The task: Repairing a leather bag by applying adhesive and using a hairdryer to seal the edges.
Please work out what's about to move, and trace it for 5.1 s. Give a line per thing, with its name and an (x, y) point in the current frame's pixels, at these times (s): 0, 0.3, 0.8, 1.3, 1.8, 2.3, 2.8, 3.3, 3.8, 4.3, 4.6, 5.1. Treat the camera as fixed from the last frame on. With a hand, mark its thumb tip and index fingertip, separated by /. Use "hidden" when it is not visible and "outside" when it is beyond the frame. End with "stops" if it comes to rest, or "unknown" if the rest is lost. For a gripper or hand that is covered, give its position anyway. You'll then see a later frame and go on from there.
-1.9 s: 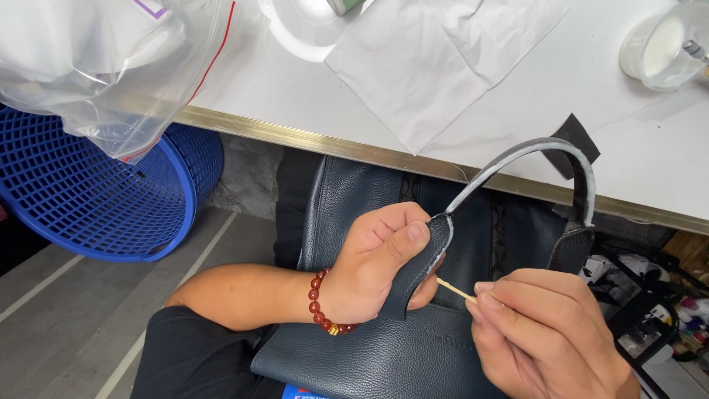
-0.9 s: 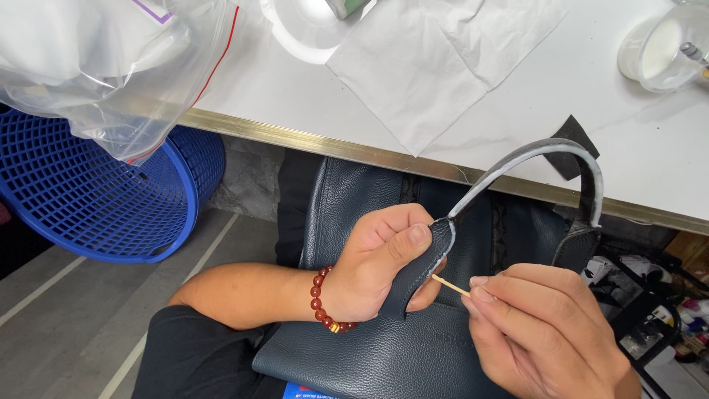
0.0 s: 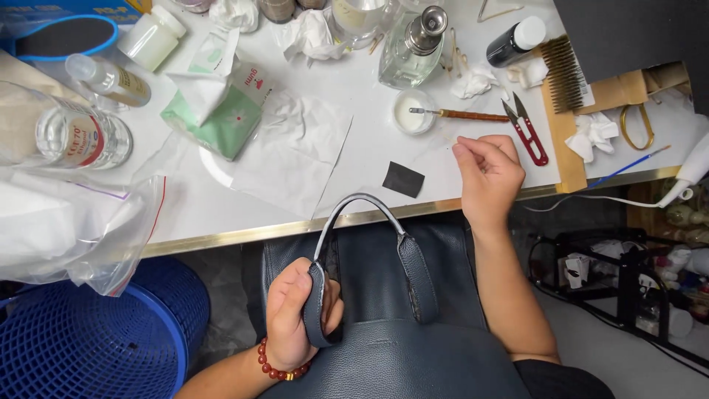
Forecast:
navy leather bag: (382, 321) (387, 321) (396, 315) (388, 329) (350, 359) (341, 375) (350, 359) (352, 348) (350, 346) (347, 343) stops
wooden cotton swab: (456, 146) (445, 157) (520, 108) (501, 129) (473, 158) stops
white tissue sheet: (294, 153) (294, 153) (294, 153) (294, 153) (294, 182) (365, 245) (344, 319) (344, 310) (352, 312) (353, 311) (346, 323) (349, 328)
left hand: (303, 275)/(315, 295) (305, 275)/(320, 289) (317, 274)/(329, 290) (307, 285)/(323, 301) (279, 317)/(294, 334) (302, 330)/(318, 343) (290, 309)/(315, 325) (292, 302)/(315, 318) (309, 313)/(326, 317) (314, 310)/(322, 311) stops
right hand: (455, 148)/(459, 141) (440, 161)/(444, 153) (507, 106)/(513, 100) (509, 118)/(517, 108) (303, 180)/(287, 138) (386, 234)/(371, 228) (341, 317)/(334, 294) (347, 306)/(338, 289) (349, 308)/(342, 294) (349, 301)/(344, 295) (344, 313)/(339, 304) (339, 328)/(338, 316)

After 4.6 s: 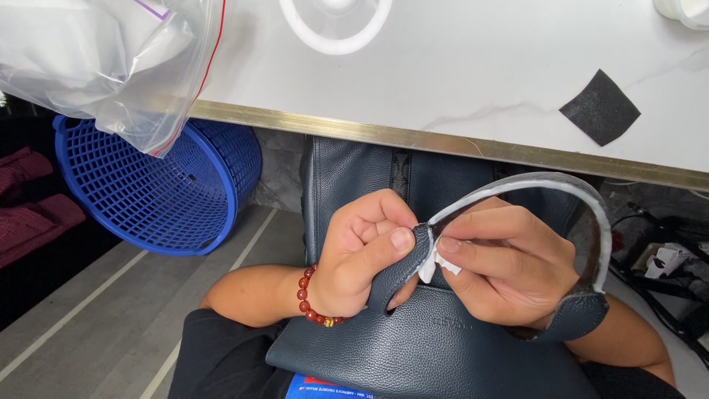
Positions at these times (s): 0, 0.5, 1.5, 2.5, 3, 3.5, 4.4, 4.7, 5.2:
navy leather bag: (434, 288) (430, 290) (425, 293) (426, 296) (425, 300) (433, 296) (450, 310) stops
white tissue sheet: (436, 263) (441, 270) (431, 281) (425, 284) (419, 290) (424, 270) (438, 214) (431, 202) (426, 197)
left hand: (401, 231)/(409, 236) (402, 237)/(408, 237) (402, 237)/(407, 238) (404, 235)/(410, 235) (403, 232)/(409, 234) (394, 226)/(400, 230) (388, 244)/(405, 239) (396, 232)/(386, 219) (397, 245)/(392, 225)
right hand: (438, 250)/(445, 242) (428, 266)/(439, 257) (424, 276)/(431, 268) (418, 271)/(425, 266) (411, 275)/(420, 271) (433, 264)/(429, 261) (447, 202)/(448, 185) (445, 209)/(449, 193) (450, 207)/(458, 192)

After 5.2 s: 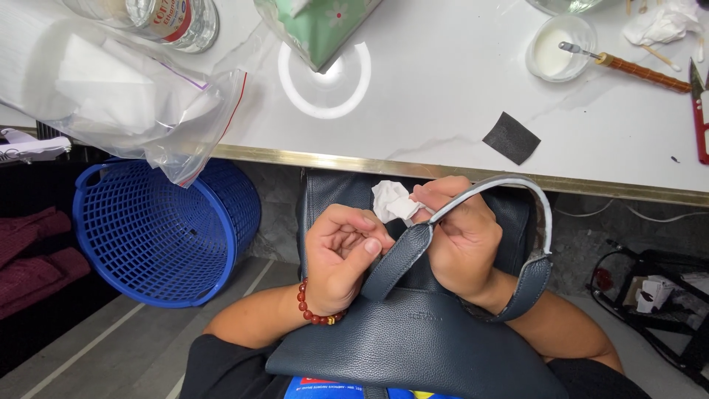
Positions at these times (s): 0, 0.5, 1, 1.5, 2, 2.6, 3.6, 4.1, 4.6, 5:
navy leather bag: (419, 292) (418, 295) (413, 293) (404, 292) (405, 295) (409, 295) (404, 278) (405, 275) stops
white tissue sheet: (394, 202) (388, 208) (365, 208) (340, 208) (355, 198) (346, 211) (357, 258) (361, 251) (375, 253) (380, 253)
left hand: (374, 243)/(368, 225) (393, 230)/(366, 177) (352, 208)/(339, 194) (327, 207)/(316, 184) (350, 212)/(346, 195) (334, 214)/(296, 177) (366, 271)/(379, 232) (371, 260)/(376, 234) (378, 268)/(388, 239) (393, 265)/(388, 242)
right hand: (414, 208)/(417, 194) (411, 218)/(413, 201) (434, 236)/(417, 212) (440, 229)/(431, 203) (438, 226)/(430, 211) (455, 210)/(447, 191) (436, 235)/(438, 214) (437, 231)/(441, 211) stops

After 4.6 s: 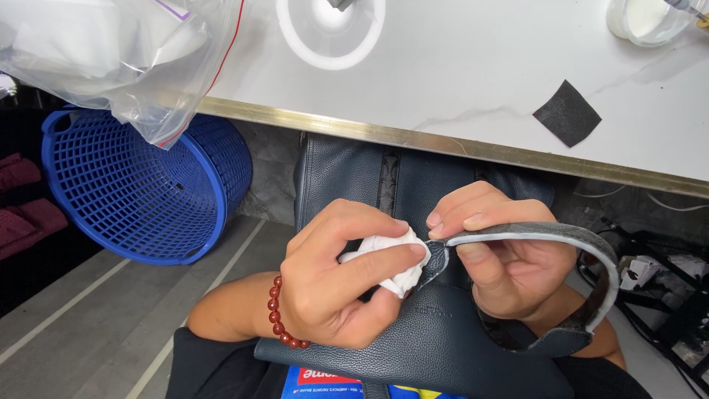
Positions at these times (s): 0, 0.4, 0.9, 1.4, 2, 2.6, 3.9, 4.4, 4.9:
white tissue sheet: (393, 260) (399, 261) (356, 229) (357, 232) (368, 241) (367, 247) (385, 251) (384, 256) (381, 257)
left hand: (394, 277)/(413, 248) (413, 273)/(412, 251) (372, 216)/(356, 212) (359, 217)/(355, 206) (386, 235)/(383, 229) (388, 252)/(400, 215) (414, 271)/(433, 255) (415, 273)/(432, 256) (412, 275)/(428, 259)

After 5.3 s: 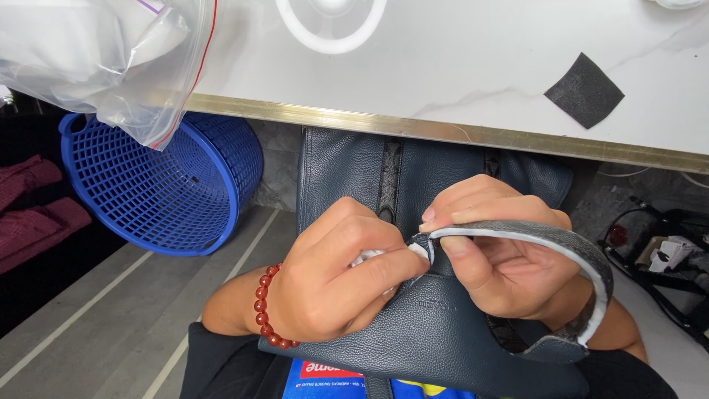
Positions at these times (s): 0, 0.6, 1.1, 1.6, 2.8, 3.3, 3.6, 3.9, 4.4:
navy leather bag: (432, 279) (431, 281) (433, 282) (433, 280) (451, 283) (439, 290) (427, 293) (418, 289) (398, 288)
white tissue sheet: (374, 257) (373, 261) (375, 263) (375, 264) (368, 270) (337, 211) (326, 199) (323, 170) (389, 60)
left hand: (409, 271)/(423, 256) (411, 278)/(424, 260) (407, 281)/(418, 262) (404, 285)/(417, 265) (380, 272)/(377, 261) (341, 190)/(342, 178) (329, 170)/(327, 159) (321, 121)/(321, 118) (368, 39)/(353, 28)
right hand: (451, 231)/(460, 205) (448, 232)/(457, 208) (451, 229)/(459, 203) (452, 226)/(460, 202) (458, 223)/(467, 202) (466, 210)/(473, 192) (482, 221)/(486, 217) (493, 243)/(490, 233) (490, 242)/(484, 230)

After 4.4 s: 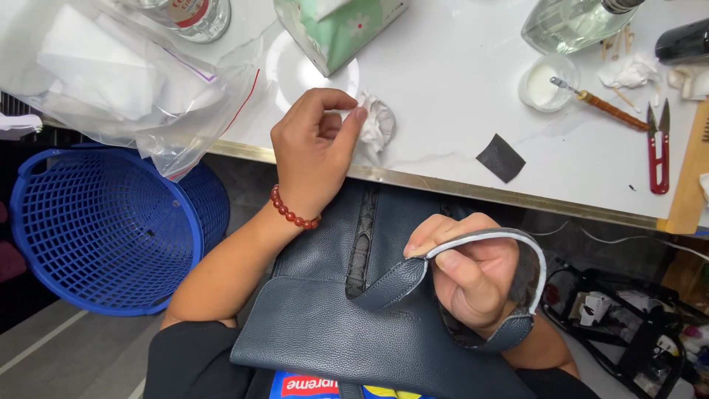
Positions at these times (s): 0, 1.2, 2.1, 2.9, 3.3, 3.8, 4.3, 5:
navy leather bag: (377, 294) (463, 306) (459, 298) (470, 290) (433, 295) (416, 316) (411, 313) (408, 314)
white tissue sheet: (373, 125) (395, 84) stops
pink and white hairdryer: hidden hidden hidden outside outside (575, 272) (535, 271) (518, 310)
left hand: (359, 111)/(349, 103) (467, 232)/(457, 256) (461, 235)/(446, 261) (448, 208)/(433, 234) (441, 202)/(427, 228) (430, 222)/(422, 251) (414, 217)/(410, 246) (410, 226)/(418, 247)
right hand: (445, 256)/(440, 245) (515, 234)/(518, 217) (507, 241)/(511, 226) outside unknown

